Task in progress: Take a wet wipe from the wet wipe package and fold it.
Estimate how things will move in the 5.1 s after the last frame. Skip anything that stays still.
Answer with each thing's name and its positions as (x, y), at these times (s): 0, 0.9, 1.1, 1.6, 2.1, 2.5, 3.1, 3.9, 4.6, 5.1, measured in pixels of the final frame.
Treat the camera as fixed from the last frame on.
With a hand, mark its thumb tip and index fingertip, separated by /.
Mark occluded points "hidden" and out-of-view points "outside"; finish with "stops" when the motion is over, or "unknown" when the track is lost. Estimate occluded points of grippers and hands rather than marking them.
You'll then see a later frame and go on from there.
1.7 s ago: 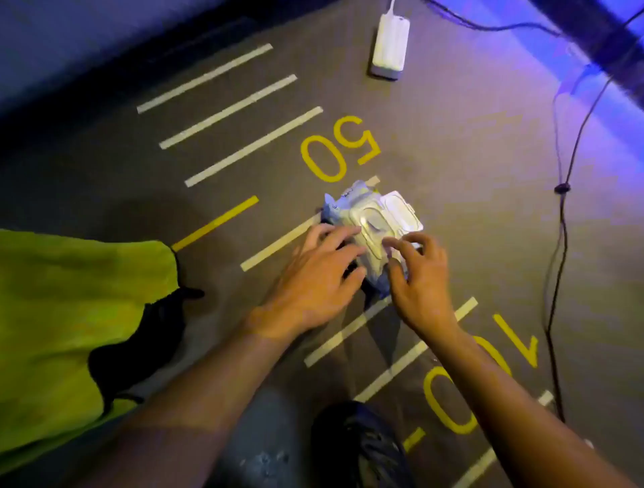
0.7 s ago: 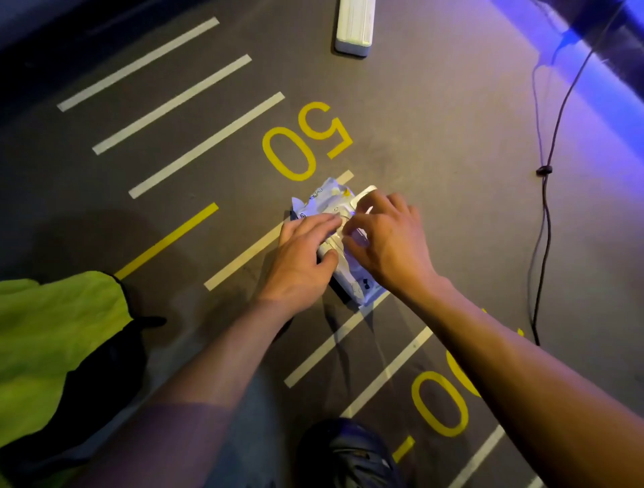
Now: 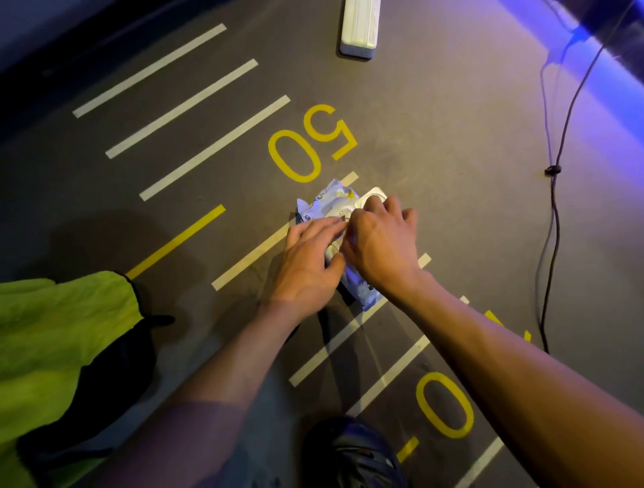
white wet wipe: hidden (366, 226) (347, 229) (253, 390) outside outside outside outside outside outside
left hand: (335, 253)/(343, 219) (337, 251)/(344, 215) (340, 261)/(337, 228) (222, 396)/(228, 370) outside outside outside outside outside outside
right hand: (352, 232)/(358, 229) (388, 209)/(379, 222) (393, 201)/(392, 212) (285, 354)/(270, 337) outside outside outside outside outside outside

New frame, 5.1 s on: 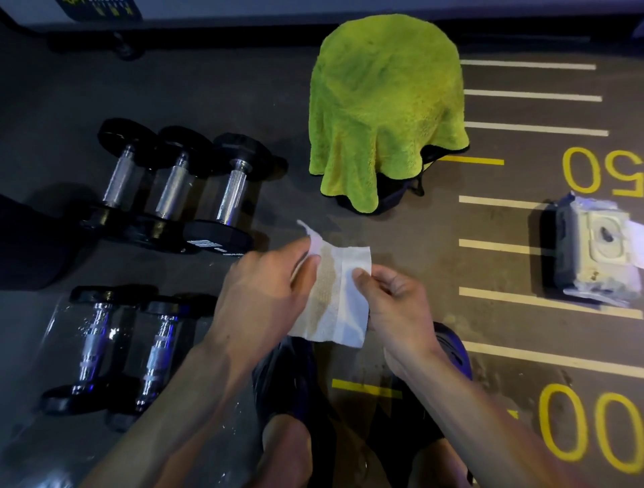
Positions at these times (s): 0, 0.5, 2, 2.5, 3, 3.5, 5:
white wet wipe: (332, 292) (335, 292) (348, 300) (337, 273) (342, 269) (332, 241) (275, 189)
left hand: (318, 256)/(300, 271) (348, 288)/(360, 238) (333, 268)/(341, 255) (301, 242)/(305, 222) (304, 242)/(307, 226) (316, 256)/(317, 254) (246, 167)/(240, 184)
right hand: (355, 269)/(345, 271) (350, 267)/(337, 286) (345, 262)/(348, 287) (366, 271)/(364, 275) (377, 244)/(391, 286) (317, 228)/(322, 229) (279, 177)/(288, 204)

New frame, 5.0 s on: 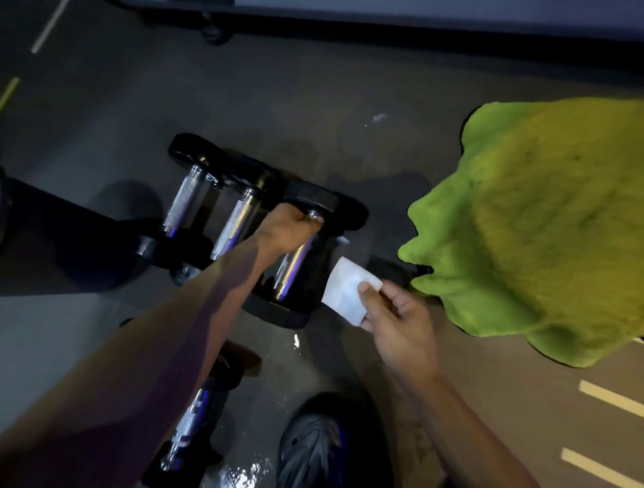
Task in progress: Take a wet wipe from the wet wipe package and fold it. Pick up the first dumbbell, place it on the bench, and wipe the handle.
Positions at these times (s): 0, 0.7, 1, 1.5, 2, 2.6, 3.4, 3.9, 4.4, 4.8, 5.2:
white wet wipe: (350, 290) (505, 242) outside outside outside outside outside outside hidden hidden hidden
black dumbbell with chrome handle: (294, 258) (324, 185) outside outside outside hidden hidden hidden hidden hidden outside
left hand: (318, 219)/(307, 237) (381, 43)/(353, 97) unknown
right hand: (359, 281)/(362, 307) (578, 238)/(520, 273) outside outside outside outside outside outside unknown

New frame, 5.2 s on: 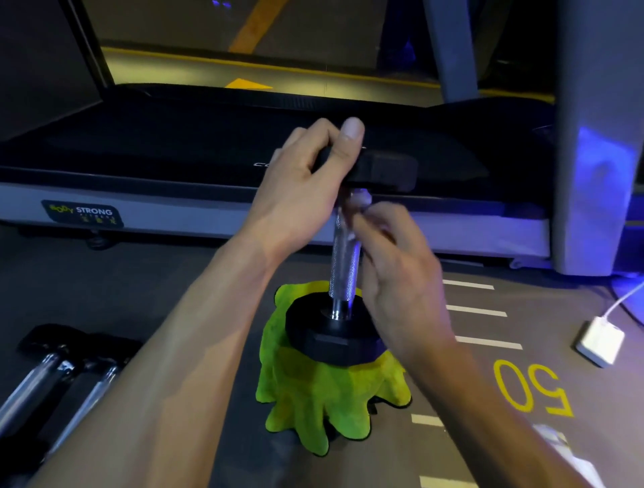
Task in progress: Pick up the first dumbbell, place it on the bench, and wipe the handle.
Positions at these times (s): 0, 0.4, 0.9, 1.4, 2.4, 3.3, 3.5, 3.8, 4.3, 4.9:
white wet wipe: (356, 204) (350, 225) (349, 219) (359, 224) (389, 232) (369, 257) (356, 242) (349, 242) (346, 214) (333, 208)
black dumbbell with chrome handle: (346, 256) (342, 255) (345, 256) (349, 256) (348, 255) (342, 253) (341, 254) (341, 255) (335, 252) (331, 254)
left hand: (352, 122)/(351, 165) (353, 122)/(348, 162) (367, 124)/(359, 163) (373, 131)/(365, 168) (371, 128)/(363, 166) (355, 127)/(348, 165) (355, 126)/(349, 164) (356, 126)/(347, 164) (344, 125)/(339, 162) (338, 122)/(332, 160)
right hand: (367, 251)/(351, 217) (351, 279)/(338, 241) (354, 254)/(350, 224) (348, 287)/(345, 239) (407, 224)/(390, 219) (380, 232)/(365, 228) (375, 216)/(367, 215) (375, 229)/(371, 224) (346, 234)/(358, 205) (343, 224)/(340, 209)

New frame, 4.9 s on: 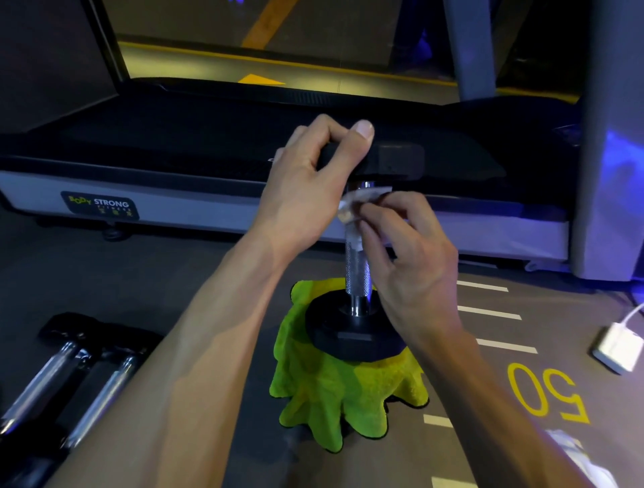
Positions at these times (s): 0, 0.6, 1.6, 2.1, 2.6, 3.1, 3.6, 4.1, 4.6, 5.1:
white wet wipe: (359, 204) (356, 205) (339, 312) (331, 313) (347, 296) (367, 230) (381, 211) (383, 207) (371, 236) (342, 305)
black dumbbell with chrome handle: (359, 251) (360, 254) (373, 249) (377, 249) (378, 249) (376, 255) (378, 252) (380, 253) (378, 250) (382, 246)
left hand: (372, 116)/(364, 155) (378, 118)/(371, 157) (394, 126)/(387, 163) (413, 129)/(400, 165) (420, 127)/(405, 159) (418, 127)/(408, 156) (419, 121)/(409, 153) (419, 123)/(408, 153) (411, 121)/(401, 153) (419, 122)/(406, 154)
right hand: (369, 221)/(366, 205) (375, 211)/(372, 203) (362, 315)/(344, 310) (359, 315)/(346, 319) (367, 305)/(357, 308) (378, 234)/(374, 237) (393, 217)/(386, 216) (396, 232)/(389, 203) (392, 255)/(377, 234) (364, 304)/(345, 302)

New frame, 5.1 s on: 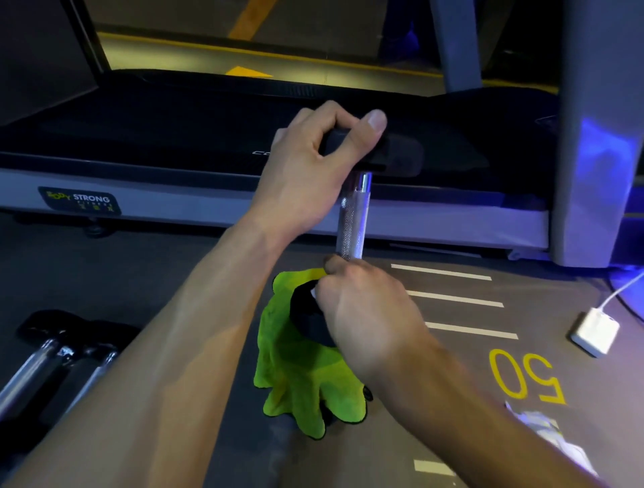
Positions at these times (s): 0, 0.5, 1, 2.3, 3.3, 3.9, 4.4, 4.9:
white wet wipe: (316, 293) (325, 300) (345, 288) (362, 189) (351, 229) (338, 304) (350, 303) (346, 286)
black dumbbell with chrome handle: (351, 233) (353, 235) (351, 235) (350, 238) (342, 224) (338, 244) (344, 250) (327, 243)
left hand: (383, 108)/(372, 141) (390, 110)/(377, 146) (381, 111)/(373, 141) (388, 105)/(379, 137) (342, 113)/(333, 146) (334, 124)/(332, 151) (354, 131)/(353, 149) (302, 123)/(335, 131)
right hand: (338, 292)/(320, 290) (344, 301)/(324, 300) (362, 291)/(347, 286) (375, 226)/(364, 194) (366, 254)/(355, 217) (351, 297)/(327, 317) (355, 311)/(345, 314) (339, 274)/(349, 281)

